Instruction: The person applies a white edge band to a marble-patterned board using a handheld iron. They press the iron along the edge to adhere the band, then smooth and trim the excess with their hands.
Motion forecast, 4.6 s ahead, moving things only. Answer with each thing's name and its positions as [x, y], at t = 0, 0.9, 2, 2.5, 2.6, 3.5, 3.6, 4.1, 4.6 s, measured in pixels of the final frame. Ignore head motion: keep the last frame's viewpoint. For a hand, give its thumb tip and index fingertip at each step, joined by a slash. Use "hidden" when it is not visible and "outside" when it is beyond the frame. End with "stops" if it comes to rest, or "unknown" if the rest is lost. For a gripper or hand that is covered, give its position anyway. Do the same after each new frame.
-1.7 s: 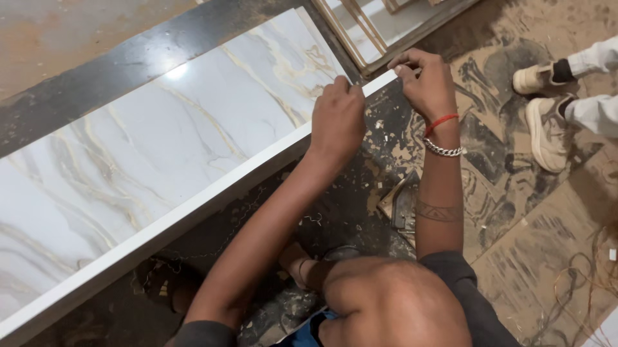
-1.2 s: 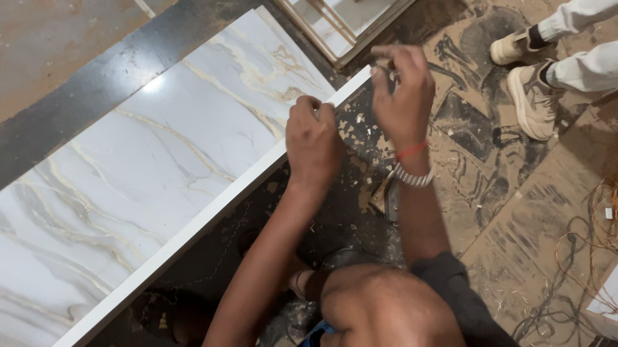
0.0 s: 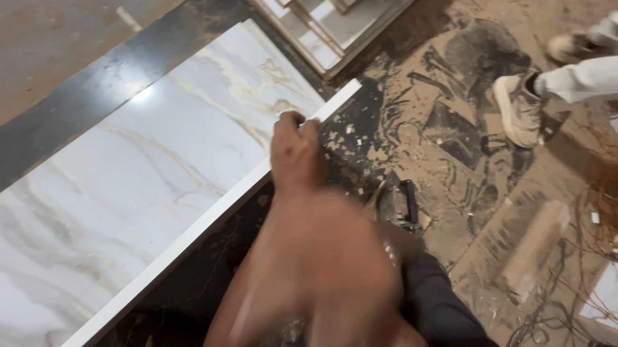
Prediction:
metal clothes iron with black handle: [397, 202] [396, 210] [368, 73] [335, 99] [313, 112] [312, 107] [278, 134] [331, 94] [329, 95]
long white edge band strip: [198, 229] [163, 256] [158, 265] [139, 277] [128, 286] [117, 287] [113, 292] stops
left hand: [310, 139]/[314, 121] [296, 140]/[307, 129] [305, 144]/[305, 125] [274, 162]/[280, 152] [262, 174]/[267, 166] [243, 196]/[245, 196] [230, 207]/[233, 205] [216, 211]/[219, 192] [224, 198]/[226, 190]
right hand: [300, 275]/[291, 277] [407, 177]/[399, 185] [388, 11]/[381, 23] [348, 43]/[338, 47] [329, 64]/[306, 40] [324, 60]/[315, 61] [286, 90]/[264, 68] [343, 40]/[339, 52] [335, 44]/[326, 47]

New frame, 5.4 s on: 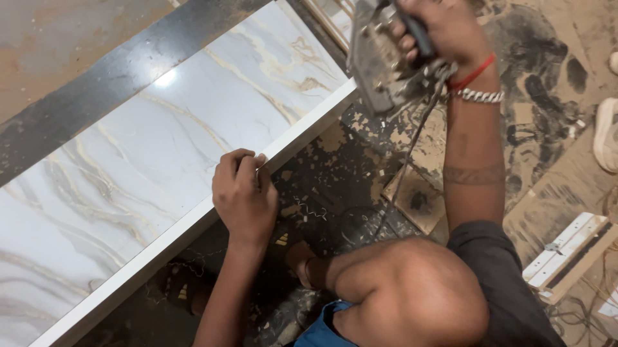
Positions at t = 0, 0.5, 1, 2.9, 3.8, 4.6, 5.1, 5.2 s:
metal clothes iron with black handle: [390, 56] [358, 84] [311, 118] [378, 79] [406, 51] [332, 103] [411, 50] [391, 65]
long white edge band strip: [198, 214] [197, 218] [186, 229] [195, 219] [191, 224] [186, 226] [179, 233] [177, 234]
left hand: [261, 165]/[260, 163] [269, 158]/[270, 162] [269, 162]/[267, 149] [273, 166]/[277, 158] [269, 161]/[269, 141] [243, 188]/[247, 183] [245, 188]/[242, 180] [244, 189]/[242, 178]
right hand: outside/[400, 11] [356, 37]/[336, 22] [299, 85]/[280, 50] [383, 31]/[380, 54] [422, 2]/[417, 22] [327, 61]/[315, 54] outside/[433, 26] [404, 13]/[406, 40]

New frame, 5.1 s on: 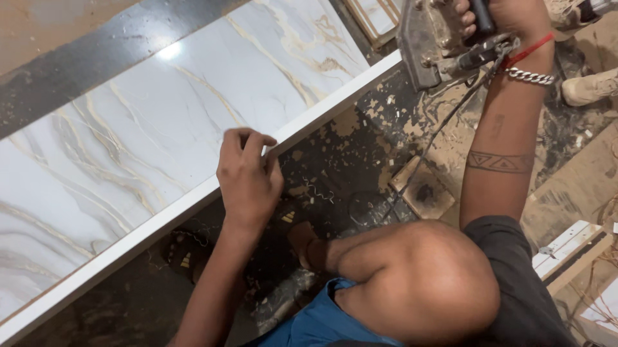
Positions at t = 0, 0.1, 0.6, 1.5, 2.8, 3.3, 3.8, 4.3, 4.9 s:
metal clothes iron with black handle: [444, 34] [424, 45] [311, 119] [410, 43] [295, 123] [303, 122] [361, 90] [454, 38] [403, 39]
long white edge band strip: [203, 191] [200, 192] [192, 204] [194, 193] [182, 204] [188, 200] [188, 199] [197, 198] [190, 190]
left hand: [270, 154]/[269, 144] [269, 154]/[269, 142] [264, 156]/[260, 161] [251, 156]/[254, 149] [258, 160]/[250, 152] [255, 159]/[247, 154] [272, 149]/[251, 141] [244, 167]/[247, 162] [242, 163]/[245, 158]
right hand: outside/[471, 10] outside/[444, 21] [301, 78]/[280, 67] outside/[424, 11] [281, 82]/[263, 61] [290, 77]/[274, 65] [374, 36]/[374, 58] outside/[463, 19] outside

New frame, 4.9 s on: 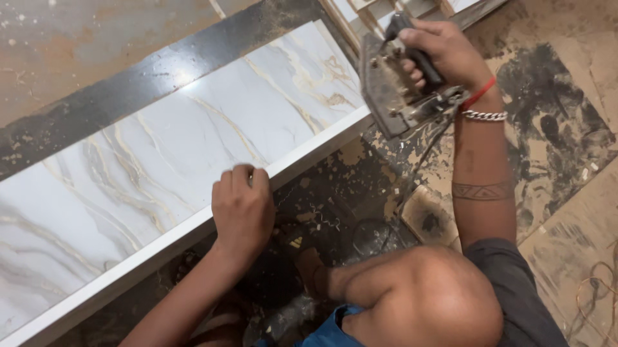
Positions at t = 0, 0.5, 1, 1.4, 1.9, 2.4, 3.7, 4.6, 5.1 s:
metal clothes iron with black handle: [402, 79] [279, 173] [351, 125] [440, 64] [320, 137] [209, 216] [181, 238] [308, 151] [185, 232]
long white edge band strip: [207, 212] [195, 231] [184, 236] [177, 243] [158, 256] [132, 275] [134, 271] [130, 277] [125, 279]
left hand: [255, 188]/[258, 183] [228, 213]/[221, 213] [211, 224]/[215, 214] [214, 223]/[210, 219] [202, 235]/[199, 229] [175, 255]/[170, 251] [160, 261]/[156, 262] [158, 262]/[148, 267] [163, 261]/[148, 264]
right hand: [405, 34]/[395, 42] [263, 141]/[250, 120] [349, 81]/[337, 68] [463, 10]/[460, 33] [320, 94]/[313, 91] [188, 188]/[174, 156] [155, 208]/[141, 170] [305, 111]/[294, 88] [160, 204]/[148, 170]

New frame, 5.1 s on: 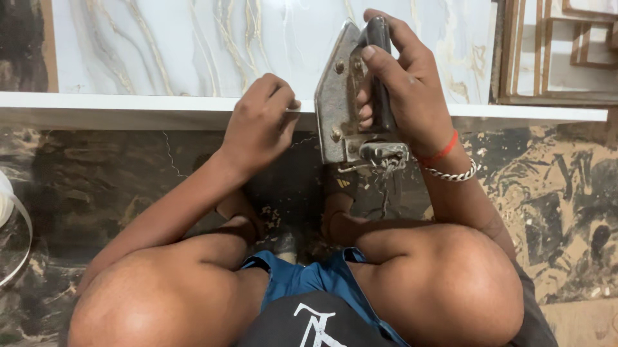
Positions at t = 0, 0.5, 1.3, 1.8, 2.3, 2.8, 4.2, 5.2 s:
metal clothes iron with black handle: [354, 96] [355, 95] [363, 101] [449, 113] [481, 114] [405, 113] [548, 124] [459, 237]
long white edge band strip: [261, 105] [264, 103] [268, 108] [262, 114] [262, 114] [280, 115] [339, 115] [362, 111]
left hand: [296, 112]/[290, 105] [304, 111]/[300, 101] [302, 117]/[295, 102] [298, 121]/[291, 107] [283, 123]/[279, 117] [305, 123]/[304, 108] [398, 118]/[409, 117] [426, 117]/[451, 91]
right hand: [373, 52]/[367, 15] [372, 49]/[366, 13] [380, 54]/[371, 27] [498, 72]/[482, 80] [540, 70]/[522, 90] [433, 67]/[423, 46] [617, 87]/[596, 89] [493, 220]/[479, 226]

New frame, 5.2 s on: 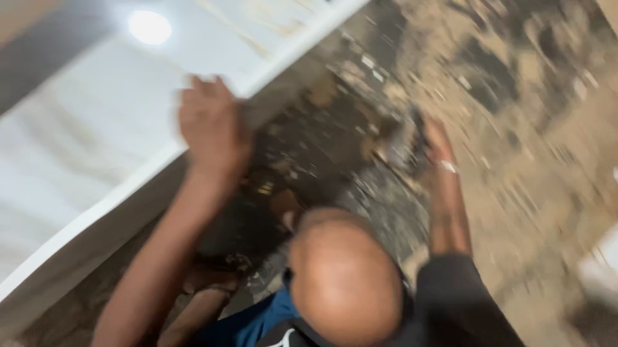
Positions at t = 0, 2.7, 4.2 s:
long white edge band strip: [164, 159] [90, 195] [141, 175]
left hand: [236, 107]/[221, 78] [227, 96]/[219, 97] [205, 131]/[200, 123]
right hand: [421, 108]/[414, 122] [286, 42]/[278, 19] [265, 91]/[256, 67]

